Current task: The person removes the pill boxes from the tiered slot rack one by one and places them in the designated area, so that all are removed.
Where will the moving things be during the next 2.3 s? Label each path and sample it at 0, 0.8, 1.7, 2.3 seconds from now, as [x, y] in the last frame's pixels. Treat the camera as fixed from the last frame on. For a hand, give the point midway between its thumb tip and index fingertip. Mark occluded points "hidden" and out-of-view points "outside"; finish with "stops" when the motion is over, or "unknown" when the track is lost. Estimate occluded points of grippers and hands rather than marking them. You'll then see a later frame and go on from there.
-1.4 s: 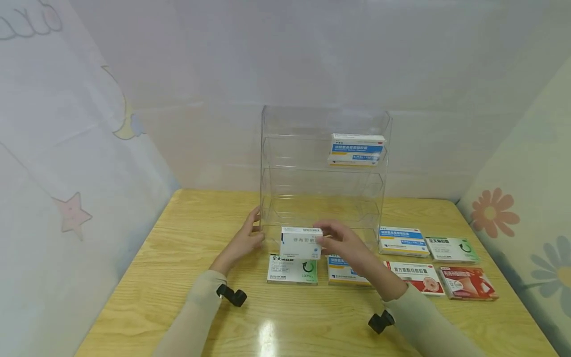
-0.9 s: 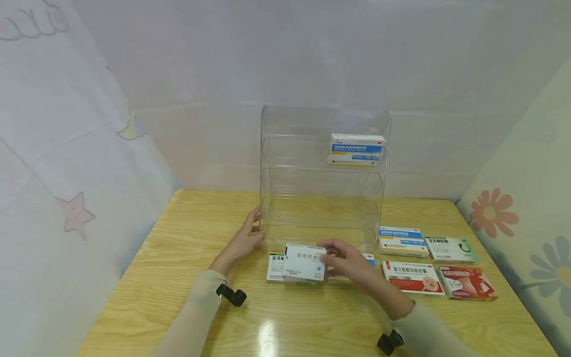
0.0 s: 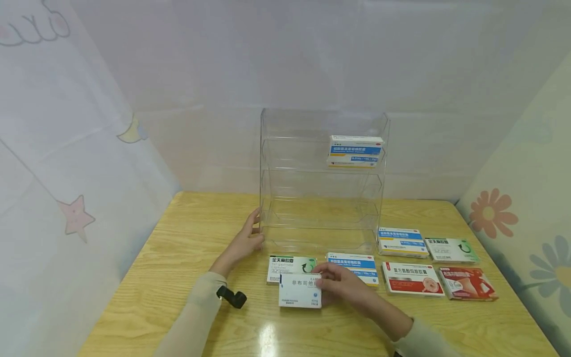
small white pill box: [300, 291] [300, 304] stops
right hand: [306, 277] [305, 292] [322, 277] [350, 225]

